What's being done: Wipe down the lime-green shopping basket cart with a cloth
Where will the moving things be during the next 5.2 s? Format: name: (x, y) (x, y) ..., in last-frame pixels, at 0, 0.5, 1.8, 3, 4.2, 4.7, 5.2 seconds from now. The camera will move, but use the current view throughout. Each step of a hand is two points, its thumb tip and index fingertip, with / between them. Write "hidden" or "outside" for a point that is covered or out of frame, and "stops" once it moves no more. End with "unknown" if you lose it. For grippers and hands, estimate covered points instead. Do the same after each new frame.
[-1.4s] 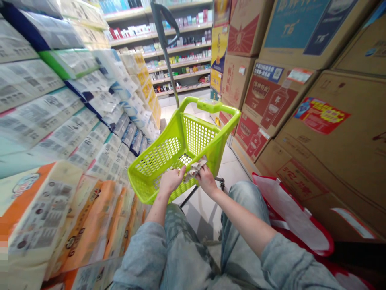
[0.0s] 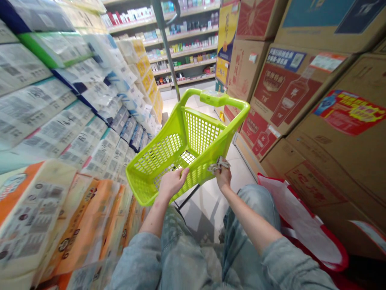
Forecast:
lime-green shopping basket cart: (186, 147) (185, 149) (183, 153) (182, 155) (184, 148) stops
gray-white patterned cloth: (218, 166) (219, 162) (210, 152) (192, 167) (196, 175) (210, 158) (213, 147)
left hand: (188, 170)/(184, 176) (189, 169)/(186, 175) (171, 182)/(174, 185) (180, 181)/(184, 184) (184, 176)/(185, 181) stops
right hand: (218, 169)/(217, 163) (216, 163)/(216, 163) (207, 158)/(207, 152) (190, 170)/(187, 169) (195, 182)/(194, 177) (208, 165)/(204, 162) (211, 155)/(209, 148)

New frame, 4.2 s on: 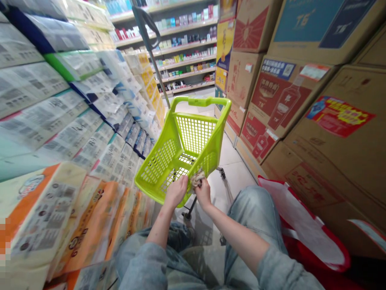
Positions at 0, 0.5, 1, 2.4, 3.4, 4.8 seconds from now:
gray-white patterned cloth: (198, 177) (211, 161) (213, 150) (215, 138) (197, 161) (186, 184)
left hand: (186, 177)/(187, 182) (187, 178)/(188, 182) (187, 177)/(189, 182) (182, 188)/(180, 193) (185, 186)/(184, 190) (176, 189)/(176, 196)
right hand: (197, 184)/(196, 178) (209, 168)/(206, 164) (212, 157)/(210, 151) (217, 144)/(214, 136) (198, 166)/(189, 158) (185, 192)/(181, 185)

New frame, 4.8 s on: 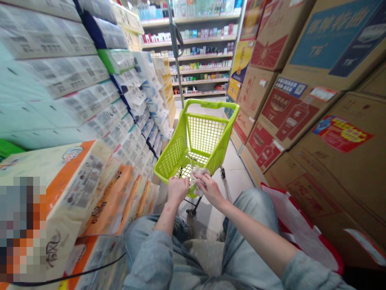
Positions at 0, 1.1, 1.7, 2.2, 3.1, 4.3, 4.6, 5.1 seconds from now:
gray-white patterned cloth: (200, 175) (203, 181) (217, 162) (203, 176) (204, 173) (214, 163) (219, 161) (218, 162)
left hand: (189, 178)/(187, 185) (195, 177)/(191, 184) (203, 176)/(198, 178) (199, 174)/(195, 176) (198, 176)/(193, 178) (199, 179)/(194, 181) stops
right hand: (198, 181)/(194, 175) (202, 190)/(197, 187) (217, 165)/(215, 160) (204, 181)/(200, 178) (202, 178)/(199, 174) (215, 161)/(211, 158) (220, 161)/(216, 158) (220, 162)/(217, 160)

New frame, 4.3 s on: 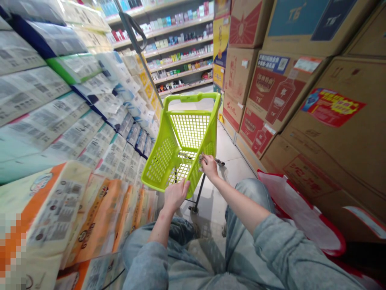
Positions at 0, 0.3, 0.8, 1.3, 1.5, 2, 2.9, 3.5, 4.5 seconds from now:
gray-white patterned cloth: (203, 161) (208, 158) (208, 159) (208, 152) (210, 156) (208, 154) (209, 155) (205, 163) (201, 175)
left hand: (188, 182)/(185, 184) (188, 182)/(185, 184) (188, 182)/(185, 184) (190, 181)/(187, 183) (189, 182)/(186, 185) (189, 182)/(186, 185) (190, 182)/(187, 185) (189, 182)/(188, 185) (190, 181)/(189, 176)
right hand: (203, 159)/(199, 156) (209, 158)/(205, 156) (210, 159)/(207, 156) (208, 152)/(204, 149) (210, 151)/(207, 151) (208, 155)/(205, 156) (209, 155)/(205, 154) (204, 168)/(199, 163) (201, 178)/(196, 177)

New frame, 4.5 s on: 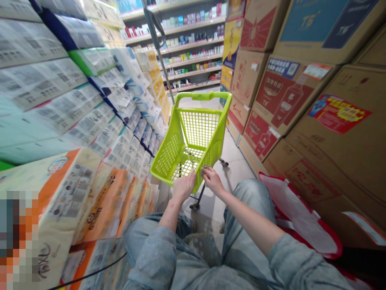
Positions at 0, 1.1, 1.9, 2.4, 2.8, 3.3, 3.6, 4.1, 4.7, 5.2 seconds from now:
lime-green shopping basket cart: (192, 142) (189, 145) (193, 146) (196, 147) (194, 145) (186, 144) (182, 144) (177, 145) stops
gray-white patterned cloth: (204, 171) (187, 169) (194, 168) (204, 168) (206, 157) (214, 146) (209, 153) (210, 170) (188, 198) (209, 179)
left hand: (194, 175)/(193, 171) (173, 173)/(173, 180) (177, 175)/(176, 181) (181, 176)/(180, 182) (182, 175)/(181, 182) (190, 173)/(187, 181) (195, 171)/(191, 180) (198, 171)/(194, 180) (197, 168)/(198, 177) (200, 172)/(199, 179)
right hand: (204, 174)/(199, 173) (194, 173)/(185, 172) (200, 177)/(192, 170) (208, 169)/(200, 164) (210, 156)/(203, 152) (217, 146)/(216, 141) (211, 156)/(207, 155) (210, 166)/(208, 167) (192, 191)/(189, 190) (213, 178)/(209, 174)

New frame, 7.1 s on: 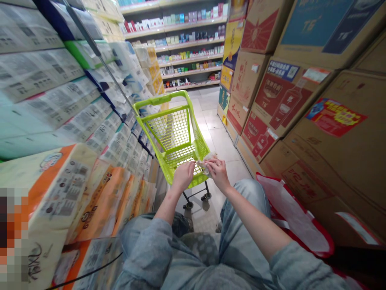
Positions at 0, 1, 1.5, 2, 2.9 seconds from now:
gray-white patterned cloth: (208, 163) (214, 160) (198, 177) (215, 169) (208, 171)
left hand: (193, 164)/(197, 163) (186, 168)/(184, 177) (190, 168)/(188, 177) (193, 168)/(191, 178) (192, 165)/(197, 164)
right hand: (208, 165)/(204, 162) (218, 160)/(215, 157) (197, 179)/(195, 179) (215, 169)/(211, 169) (210, 173)/(208, 173)

